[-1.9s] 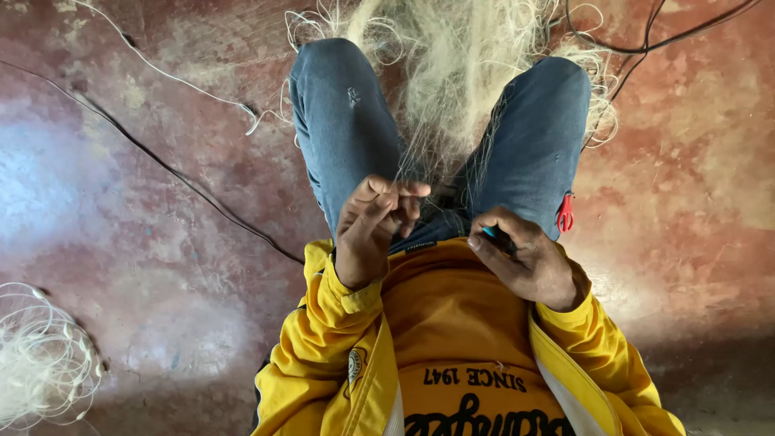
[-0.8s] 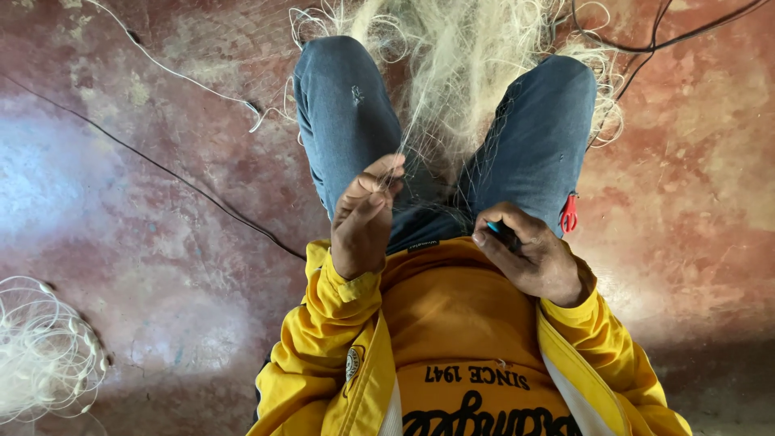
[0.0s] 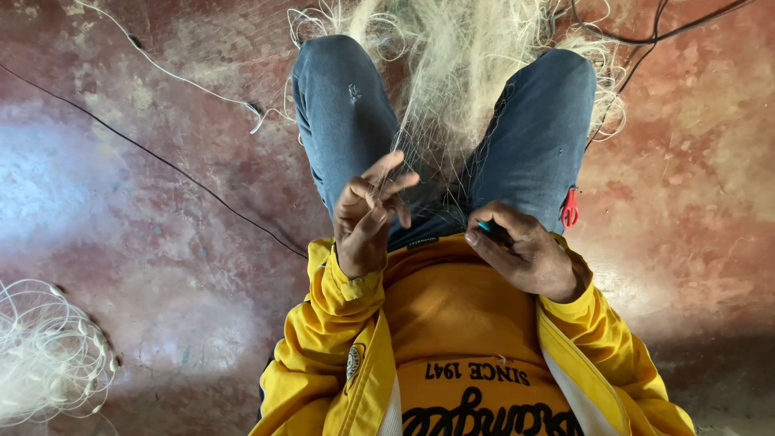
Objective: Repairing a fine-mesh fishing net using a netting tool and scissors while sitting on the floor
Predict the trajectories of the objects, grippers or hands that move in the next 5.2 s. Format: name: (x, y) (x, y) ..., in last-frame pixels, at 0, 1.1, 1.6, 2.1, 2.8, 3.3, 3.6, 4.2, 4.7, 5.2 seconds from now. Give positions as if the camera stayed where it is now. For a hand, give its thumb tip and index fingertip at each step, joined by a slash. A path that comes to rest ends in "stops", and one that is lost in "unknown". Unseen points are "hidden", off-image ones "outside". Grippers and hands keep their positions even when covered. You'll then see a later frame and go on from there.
pale fine-mesh fishing net: (451, 75) (447, 78) (448, 78) (448, 77) (451, 74) (467, 73) (471, 71) (478, 68) (480, 67) (466, 65)
blue netting tool: (486, 226) (484, 226) (485, 221) (481, 214) (487, 209) (468, 227) (476, 230) (496, 236) (504, 230) (605, 209)
left hand: (382, 211)/(377, 213) (394, 206)/(378, 209) (399, 207)/(383, 212) (397, 211)/(382, 214) (410, 220)/(395, 219) (435, 245)/(428, 237) (430, 237)/(420, 230) (456, 235)/(435, 229) (459, 234)/(439, 232) (397, 209)/(385, 205)
right hand: (473, 234)/(467, 229) (466, 231)/(461, 224) (469, 226)/(465, 221) (464, 219)/(463, 210) (469, 215)/(468, 196) (442, 221)/(436, 209) (449, 221)/(448, 213) (471, 228)/(471, 220) (473, 224)/(473, 215) (580, 206)/(588, 196)

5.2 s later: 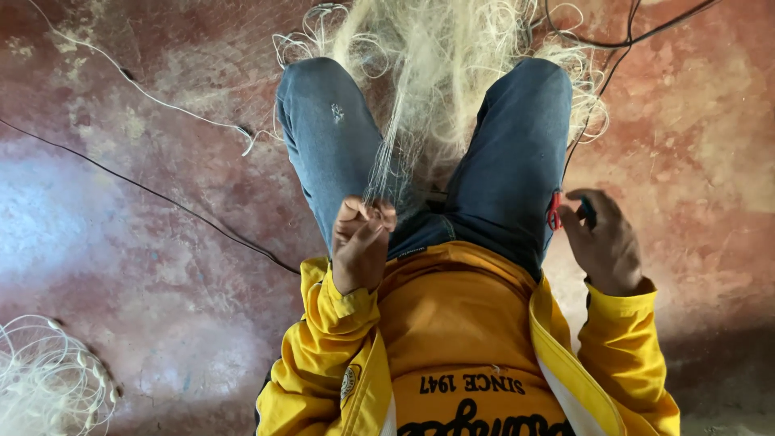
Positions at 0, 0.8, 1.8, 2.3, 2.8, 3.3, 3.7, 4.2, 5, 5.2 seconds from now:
pale fine-mesh fishing net: (436, 80) (429, 79) (426, 84) (426, 87) (422, 93) (425, 94) (423, 94) (423, 95) stops
red-handled scissors: (553, 211) hidden (451, 230) (452, 225) (453, 221) (451, 225) (445, 226) (446, 227) (452, 224) (452, 224)
blue netting tool: (587, 210) hidden (472, 235) (472, 233) (473, 232) (473, 230) (467, 230) (468, 231) hidden hidden
left hand: (381, 221)/(369, 218) (388, 225)/(390, 222) (396, 246)/(392, 240) (406, 246)/(403, 238) (406, 244)/(406, 235) (405, 241)/(402, 238) (395, 238)/(394, 232) (394, 244)/(392, 237) (416, 247)/(414, 241) (418, 247)/(416, 241)
right hand: (562, 208)/(570, 198) (534, 252)/(543, 234) (454, 232)/(448, 213) (457, 226)/(452, 209) (463, 222)/(455, 205) (457, 219)/(450, 211) (452, 228)/(441, 211) (453, 229)/(442, 211) (461, 221)/(453, 204) (464, 221)/(456, 205)

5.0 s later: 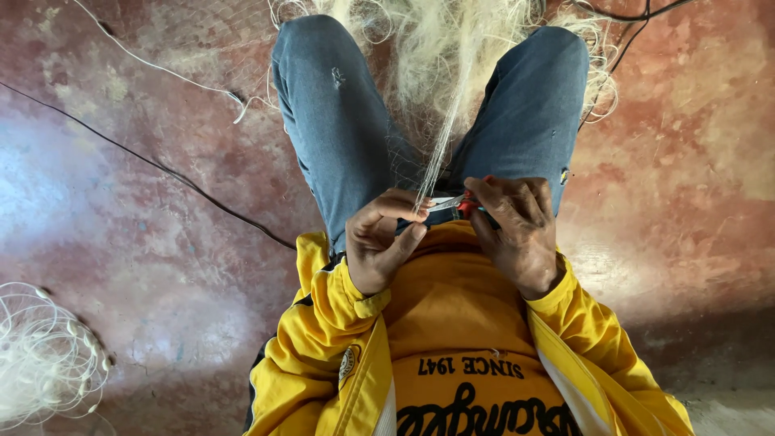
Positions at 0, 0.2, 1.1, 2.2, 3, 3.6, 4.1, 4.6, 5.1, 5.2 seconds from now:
red-handled scissors: (463, 202) (463, 202) (464, 200) (474, 204) (457, 242) (451, 252) (436, 255) (434, 250) (454, 222) (455, 232)
blue netting tool: hidden hidden hidden (494, 207) (476, 226) (474, 232) (463, 244) (459, 240) (475, 225) (476, 236)
left hand: (424, 226)/(422, 219) (426, 226)/(424, 219) (428, 223)/(426, 218) (417, 216)/(414, 209) (390, 221)/(388, 218) (381, 228)/(383, 222) (390, 218)/(386, 218) (384, 213)/(383, 213) (401, 210)/(374, 218) (407, 209)/(373, 214)
right hand: (471, 199)/(465, 181) (473, 200)/(467, 182) (468, 200)/(464, 182) (462, 217)/(469, 185) (452, 272)/(440, 187) (456, 280)/(431, 199) (446, 281)/(425, 217) (445, 272)/(421, 215) (460, 249)/(446, 208) (458, 264)/(441, 224)

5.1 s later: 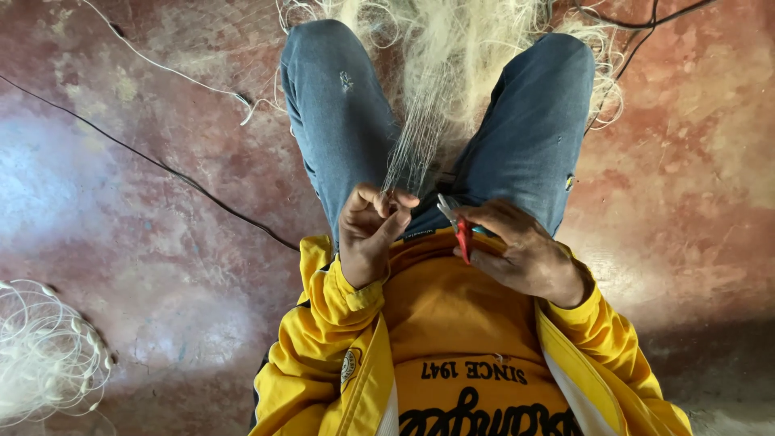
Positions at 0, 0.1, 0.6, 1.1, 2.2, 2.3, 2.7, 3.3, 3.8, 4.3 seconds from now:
red-handled scissors: (459, 226) (459, 236) (438, 247) (439, 245) (451, 242) (452, 242) (450, 236) (449, 238) (485, 234) (574, 215)
left hand: (406, 214)/(380, 221) (412, 213)/(379, 217) (388, 186)/(375, 207) (392, 192)/(380, 210) (402, 200)/(392, 220) (402, 200)/(392, 221) (409, 204)/(397, 220) (411, 203)/(399, 220) (387, 191)/(380, 205) (342, 192)/(339, 196)
right hand: (464, 253)/(451, 213) (462, 268)/(446, 228) (450, 284)/(428, 257) (449, 282)/(428, 265) (478, 271)/(461, 268) (476, 270)/(462, 267) (470, 264)/(446, 256) (465, 269)/(444, 257) (501, 273)/(472, 253) (564, 234)/(575, 195)

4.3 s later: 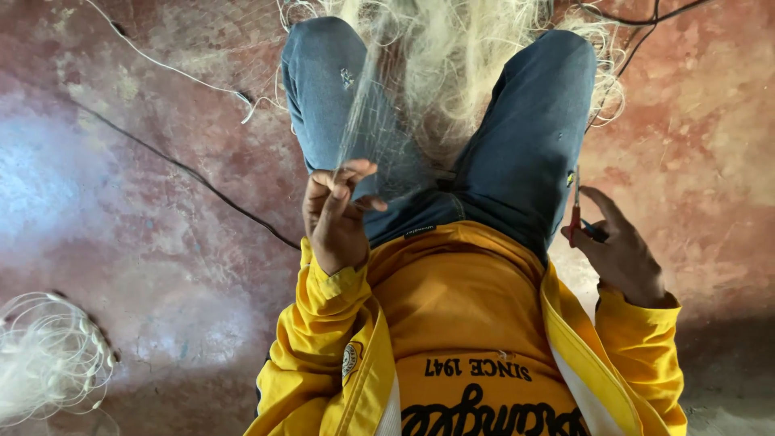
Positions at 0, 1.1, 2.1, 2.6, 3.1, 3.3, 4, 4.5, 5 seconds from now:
pale fine-mesh fishing net: (438, 61) (443, 62) (517, 54) (505, 55) (509, 38) (511, 29) (511, 2) (503, 6) (490, 1)
red-handled scissors: (575, 212) (562, 192) (566, 186) stops
blue netting tool: hidden hidden (526, 199) (567, 199) (590, 217) (592, 210) (561, 189) (557, 183) (537, 179)
left hand: (344, 189)/(341, 192) (355, 196)/(354, 196) (409, 246)/(409, 236) (422, 233)/(423, 221) (417, 209)/(419, 201) (431, 194)/(430, 187) (419, 153)/(427, 152) (409, 149)/(421, 150) (411, 153)/(417, 158)
right hand: (565, 231)/(576, 192) (558, 204)/(562, 203) (496, 205)/(497, 191) (530, 193)/(540, 191) (542, 225)/(561, 220) (545, 221)/(561, 216) (529, 197)/(535, 185) (523, 191)/(530, 177) (505, 190)/(509, 170)

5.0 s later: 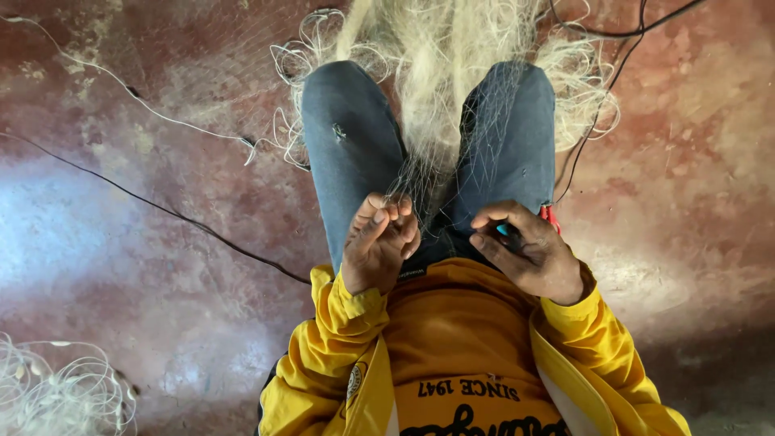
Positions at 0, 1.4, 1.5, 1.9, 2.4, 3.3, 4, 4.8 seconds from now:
pale fine-mesh fishing net: (441, 75) (442, 79) (442, 79) (442, 80) (441, 85) (427, 99) (435, 102) (435, 98)
blue netting tool: (504, 230) (533, 250) (532, 247) (535, 243) (522, 239) (429, 258) (438, 278) (514, 255)
left hand: (383, 213)/(389, 217) (419, 236)/(424, 232) (411, 234)/(417, 233) (384, 229)/(389, 233) (393, 243)/(380, 240) (397, 270)/(388, 260) (428, 249)/(406, 243) (411, 240)/(391, 240)
right hand: (476, 240)/(476, 223) (507, 256)/(513, 253) (505, 254)/(514, 250) (508, 249)/(519, 248) (497, 248)/(498, 237) (433, 258)/(427, 255) (447, 282)/(436, 278) (497, 269)/(507, 255)

